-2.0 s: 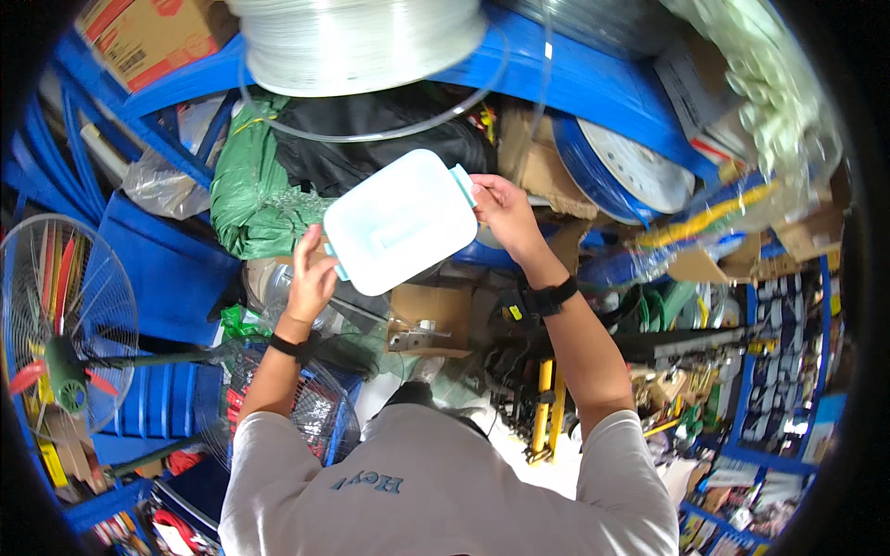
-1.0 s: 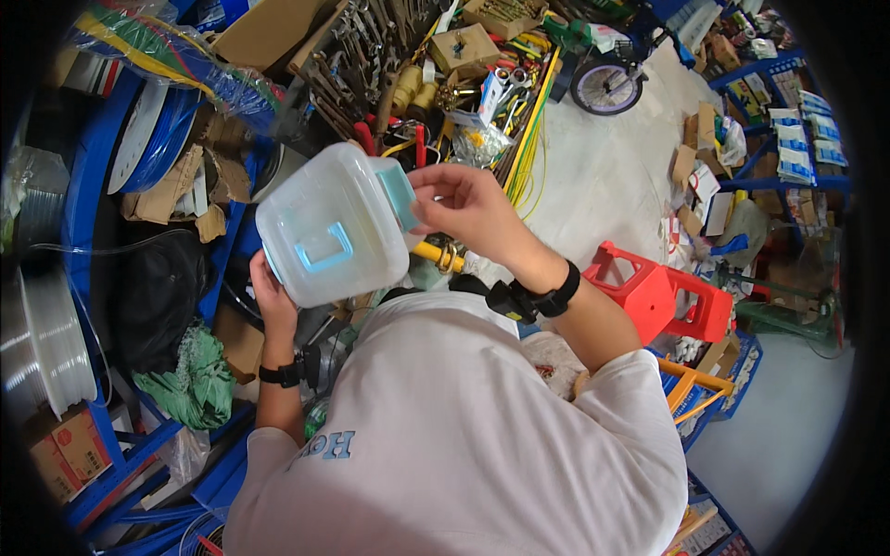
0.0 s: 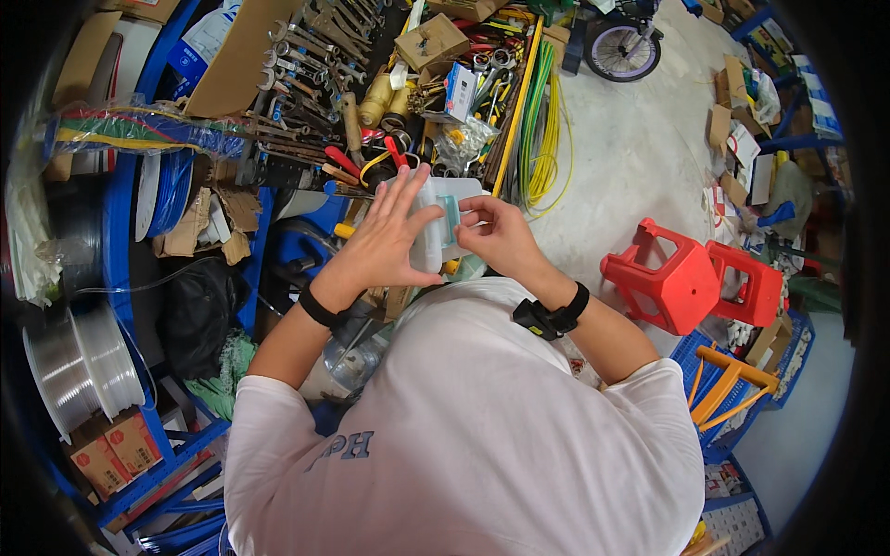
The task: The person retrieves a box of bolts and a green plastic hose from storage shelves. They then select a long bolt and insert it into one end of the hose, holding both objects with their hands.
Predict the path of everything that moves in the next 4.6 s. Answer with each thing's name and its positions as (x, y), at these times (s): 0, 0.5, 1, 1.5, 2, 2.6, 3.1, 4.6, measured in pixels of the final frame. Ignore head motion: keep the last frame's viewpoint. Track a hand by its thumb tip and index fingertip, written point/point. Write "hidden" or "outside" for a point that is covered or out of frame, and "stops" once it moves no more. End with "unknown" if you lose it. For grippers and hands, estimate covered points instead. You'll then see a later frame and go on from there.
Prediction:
clear plastic box with blue handle and latches: (442, 222) (437, 220) (436, 219) (437, 217) (440, 216) (457, 212) stops
left hand: (435, 275)/(440, 210) (421, 271)/(420, 210) (429, 277)/(428, 187) (429, 274)/(423, 177) (431, 276)/(418, 172) (403, 231)/(406, 224) stops
right hand: (460, 233)/(458, 210) (472, 224)/(470, 203) (469, 224)/(467, 203) (469, 224)/(467, 205) (468, 222)/(465, 203) (522, 188)/(516, 180) (509, 191)/(516, 180) (511, 196)/(514, 189)

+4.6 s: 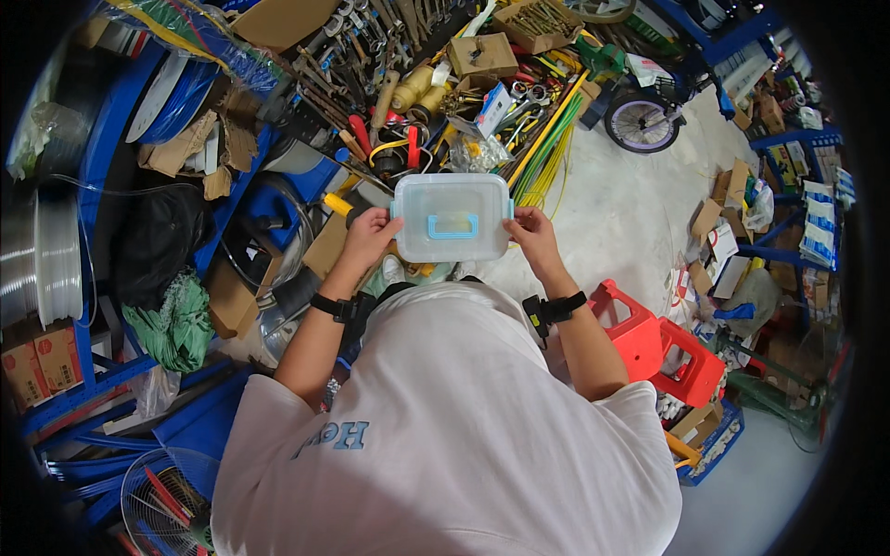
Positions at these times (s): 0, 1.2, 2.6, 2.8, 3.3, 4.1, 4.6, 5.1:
clear plastic box with blue handle and latches: (452, 218) (357, 238) hidden hidden hidden hidden hidden hidden
left hand: (400, 219)/(397, 218) (307, 271)/(307, 255) (145, 181)/(150, 172) (150, 192)/(156, 184) (198, 227)/(209, 217) (328, 212)/(346, 210) (346, 185)/(423, 146) (456, 166)/(426, 123)
right hand: (506, 221)/(509, 215) (450, 211)/(434, 185) (378, 274)/(381, 262) (380, 274)/(381, 261) (482, 202)/(474, 184) (597, 184)/(586, 179) (411, 241)/(376, 193) (553, 166)/(494, 162)

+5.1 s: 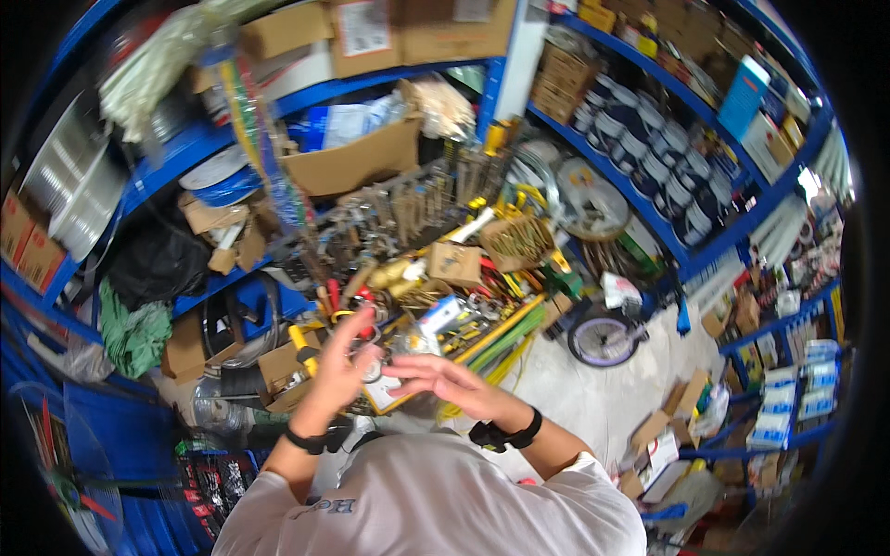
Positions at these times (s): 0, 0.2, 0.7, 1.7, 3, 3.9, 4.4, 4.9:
left hand: (377, 352)/(370, 314) (334, 365)/(334, 347) (374, 393)/(379, 386) (475, 369)/(480, 356) (451, 423)/(449, 417) (428, 346)/(426, 343) (423, 384)/(421, 379) (410, 414)/(410, 408)
right hand: (433, 376)/(398, 360) (507, 367)/(489, 353) (482, 376)/(470, 354) (597, 375)/(585, 355) (554, 351)/(542, 333) (514, 313)/(502, 296) (485, 276)/(482, 259) (460, 288)/(452, 264)

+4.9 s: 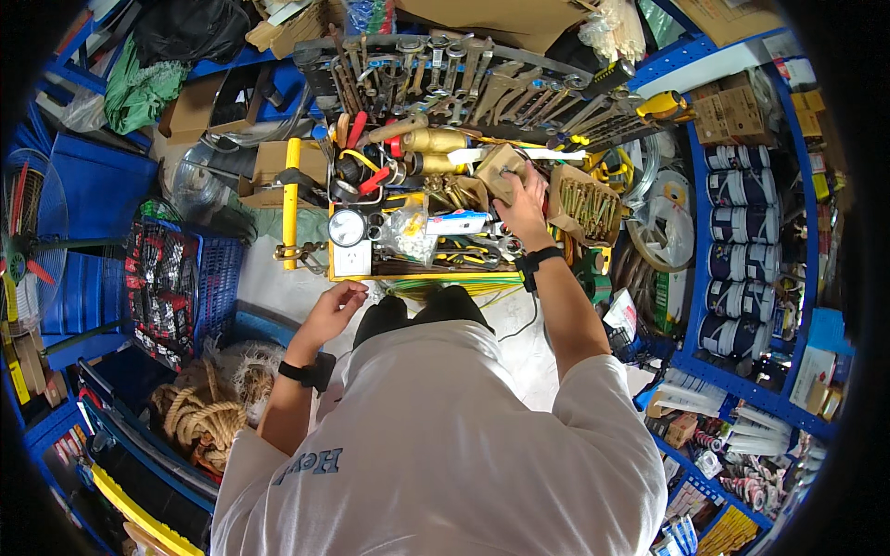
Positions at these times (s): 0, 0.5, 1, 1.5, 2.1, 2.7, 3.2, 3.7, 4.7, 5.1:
long brass-colored expansion bolt: hidden hidden hidden (447, 197) (551, 201) (576, 212) (586, 226) (572, 235) (558, 238) (541, 242)
left hand: (361, 297)/(365, 290) (403, 250)/(402, 248) (415, 222)/(407, 218) (415, 230)/(407, 224) (403, 221)/(396, 218) (534, 250)/(532, 225) (550, 252)/(546, 232) (541, 246)/(534, 221) (515, 252)/(509, 226) (507, 258)/(502, 235)
right hand: (498, 202)/(508, 173) (463, 225)/(462, 213) (458, 213)/(460, 205) (457, 202)/(458, 188) (570, 202)/(576, 187) (601, 211)/(611, 183) (609, 226)/(623, 194) (607, 227)/(612, 199) (593, 247)/(602, 233) (576, 247)/(580, 239)

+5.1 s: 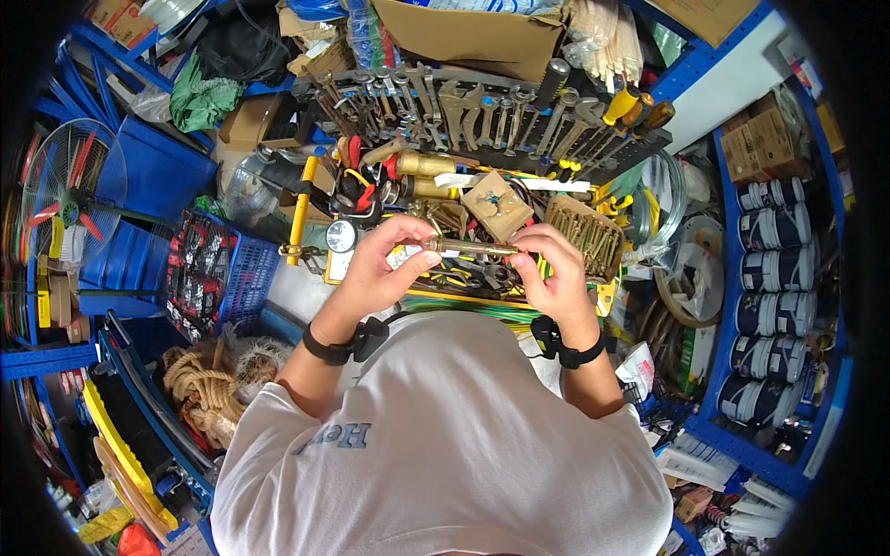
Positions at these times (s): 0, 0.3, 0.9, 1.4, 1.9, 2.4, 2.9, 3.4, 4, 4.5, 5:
long brass-colored expansion bolt: (471, 247) (451, 252) (398, 241) (366, 250) (353, 261) (402, 270) (476, 282) (483, 275) (564, 237) (572, 230) hidden
left hand: (433, 259)/(429, 237) (414, 263)/(410, 241) (363, 250)/(363, 226) (337, 255)/(337, 230) (329, 262)/(329, 243) (374, 268)/(376, 248) (449, 276)/(454, 260) (471, 273)/(476, 263) (406, 292)/(411, 289) (409, 273)/(411, 271) (429, 215)/(431, 205)
right hand: (514, 256)/(520, 248) (495, 249)/(497, 255) (437, 249)/(442, 244) (396, 269)/(403, 254) (379, 276)/(388, 277) (434, 291)/(442, 298) (502, 296)/(500, 284) (490, 299)/(494, 296) (562, 234)/(564, 238) (563, 227)/(570, 236) (528, 261)/(532, 259)

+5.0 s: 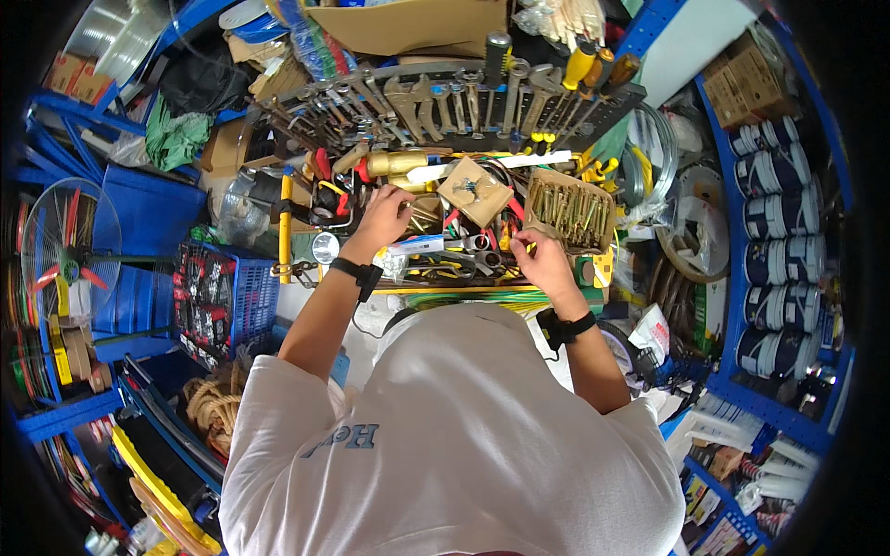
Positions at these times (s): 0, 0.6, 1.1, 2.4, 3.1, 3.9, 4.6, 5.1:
long brass-colored expansion bolt: hidden (416, 210) (421, 271) (376, 404) (369, 418) (362, 432) stops
left hand: (409, 211)/(409, 200) (410, 214)/(411, 206) (403, 277)/(400, 267) (349, 423)/(339, 413) (347, 431)/(337, 422) (341, 430)/(337, 420) (337, 442)/(329, 432) (336, 439)/(326, 433)
right hand: (515, 243)/(520, 240) (509, 279)/(511, 275) (452, 283)/(448, 261) (409, 397)/(404, 384) (400, 416)/(395, 403) (389, 445)/(390, 436) (383, 445)/(393, 439) (385, 430)/(395, 423)

